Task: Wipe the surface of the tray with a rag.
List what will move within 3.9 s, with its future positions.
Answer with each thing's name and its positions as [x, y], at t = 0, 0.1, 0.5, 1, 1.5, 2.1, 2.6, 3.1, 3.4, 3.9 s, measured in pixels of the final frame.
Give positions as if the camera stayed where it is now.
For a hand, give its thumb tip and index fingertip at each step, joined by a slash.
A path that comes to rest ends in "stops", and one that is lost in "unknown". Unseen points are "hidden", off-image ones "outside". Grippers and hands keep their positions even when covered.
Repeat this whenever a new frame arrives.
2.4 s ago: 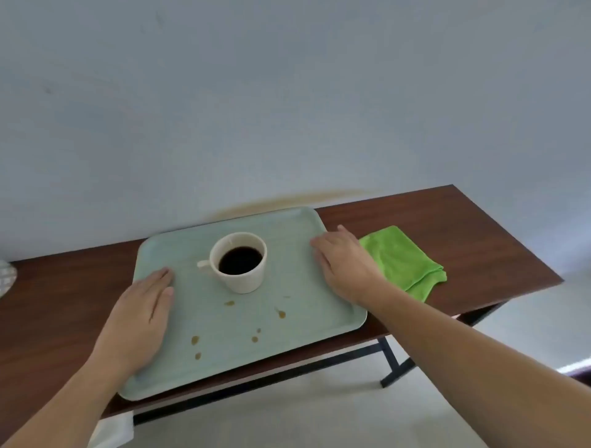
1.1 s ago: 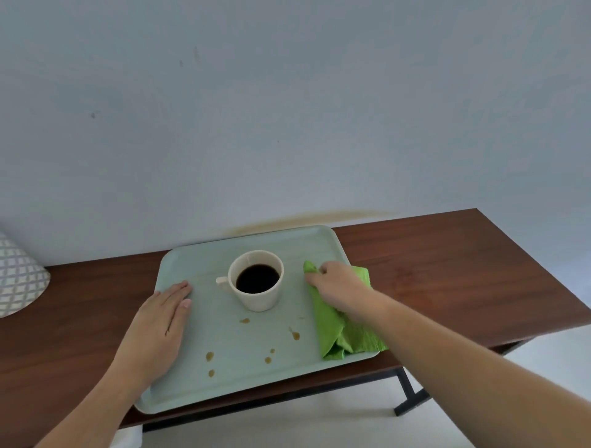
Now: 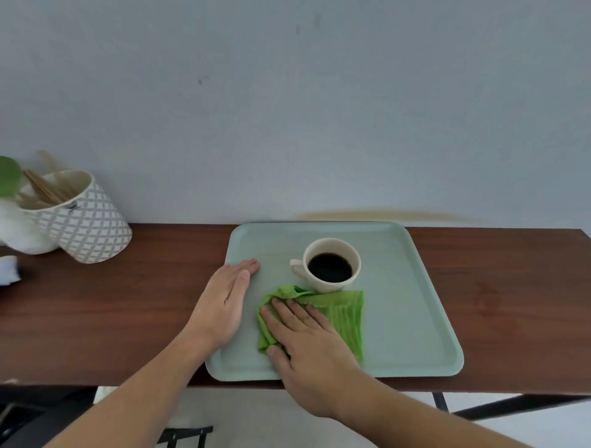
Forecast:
green rag: [314, 323] [300, 323] [334, 323] [327, 322] [335, 318] [416, 282] [416, 321] [286, 285] [271, 248] [317, 323]
left hand: [245, 271]/[260, 263] [243, 271]/[259, 262] [251, 281]/[259, 263] [241, 288]/[257, 262] [243, 289]/[257, 264] [242, 287]/[256, 263] [246, 287]/[257, 265] [226, 296]/[231, 275] [229, 292]/[230, 251] [217, 297]/[224, 253]
right hand: [269, 342]/[260, 300] [261, 349]/[247, 309] [300, 346]/[282, 312] [297, 346]/[278, 308] [297, 349]/[290, 314] [377, 289]/[377, 257] [369, 346]/[363, 301] [253, 289]/[254, 259] [248, 261]/[255, 229] [289, 355]/[260, 319]

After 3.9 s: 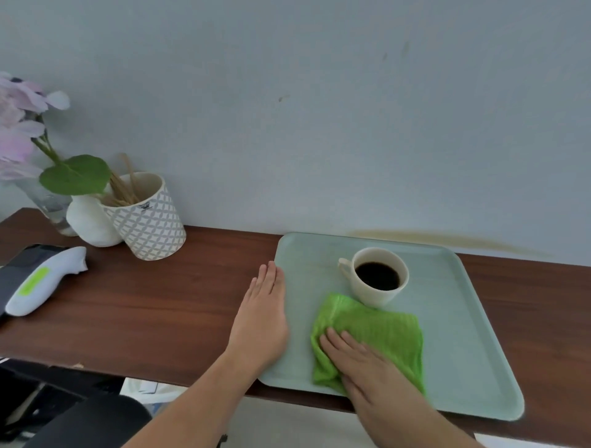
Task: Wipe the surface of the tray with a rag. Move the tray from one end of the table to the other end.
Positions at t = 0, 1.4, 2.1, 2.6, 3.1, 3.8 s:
pale green tray: [380, 319] [380, 319] [380, 319] [380, 319] [380, 319] [326, 357]
white cup of coffee: [379, 276] [379, 276] [379, 276] [379, 276] [379, 276] [334, 310]
green rag: [369, 345] [461, 333] [495, 346] [533, 344] stops
left hand: [270, 306]/[276, 263] [270, 301]/[278, 265] [271, 302]/[277, 268] [275, 303]/[270, 270] [262, 306]/[259, 314] [222, 329]/[212, 340]
right hand: [346, 375]/[314, 334] [448, 347]/[428, 328] [568, 339]/[547, 332] [519, 327]/[527, 295] [438, 286]/[458, 285] [406, 375]/[460, 357]

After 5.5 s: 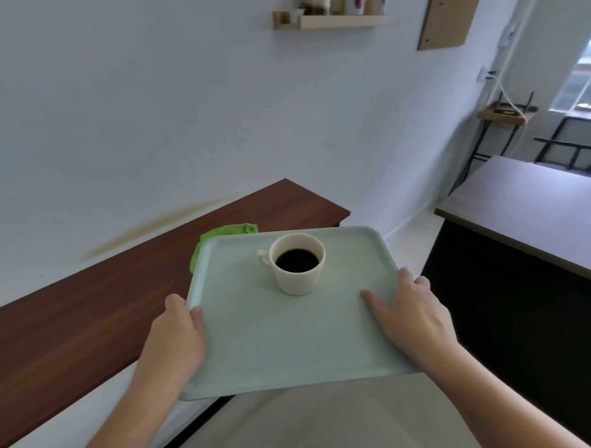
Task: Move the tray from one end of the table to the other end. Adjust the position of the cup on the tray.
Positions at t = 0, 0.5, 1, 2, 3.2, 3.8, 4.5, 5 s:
pale green tray: [295, 309] [420, 264] [481, 238] [506, 228] [514, 236] stops
white cup of coffee: [296, 263] [428, 228] [496, 206] [526, 201] [536, 205] [541, 192] stops
left hand: [194, 303]/[188, 316] [364, 235]/[353, 241] [434, 200]/[422, 202] [484, 188]/[471, 187] [485, 194]/[476, 190] [556, 190]/[534, 177] [562, 190]/[537, 180] [558, 190]/[536, 175]
right hand: [368, 286]/[399, 282] [506, 250]/[545, 242] [562, 227]/outside [571, 216]/outside [574, 224]/outside [561, 175]/[551, 174] [567, 174]/[550, 179] [562, 171]/[557, 176]

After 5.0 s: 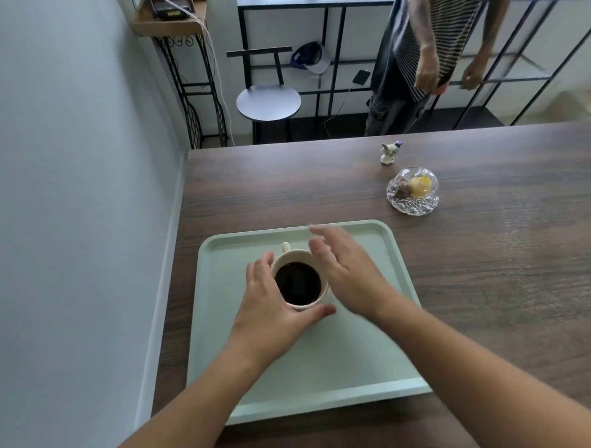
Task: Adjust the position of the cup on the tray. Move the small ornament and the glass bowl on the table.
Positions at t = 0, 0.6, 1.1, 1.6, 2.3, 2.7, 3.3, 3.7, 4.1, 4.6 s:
small figurine ornament: [390, 152] [390, 152] [390, 152] [390, 152] [390, 152] [396, 147] [278, 156] [210, 157] [204, 153] [204, 156]
glass bowl with yellow and brown contents: [413, 191] [413, 191] [413, 191] [413, 191] [413, 191] [412, 186] [332, 170] [268, 160] [252, 153] [249, 155]
left hand: [336, 309]/[276, 248] [314, 315]/[287, 247] [316, 317]/[299, 259] [317, 318]/[302, 263] [388, 159]/[369, 139] [409, 155]/[404, 133] [280, 157]/[283, 150] [214, 158]/[215, 151] [212, 154]/[208, 147] [210, 158]/[178, 144]
right hand: [314, 237]/[307, 231] [305, 245]/[292, 250] [332, 267]/[332, 276] [337, 270]/[335, 279] [379, 193]/[436, 168] [384, 195]/[432, 168] [318, 190]/[337, 152] [265, 182]/[265, 140] [254, 177]/[246, 133] [272, 171]/[282, 134]

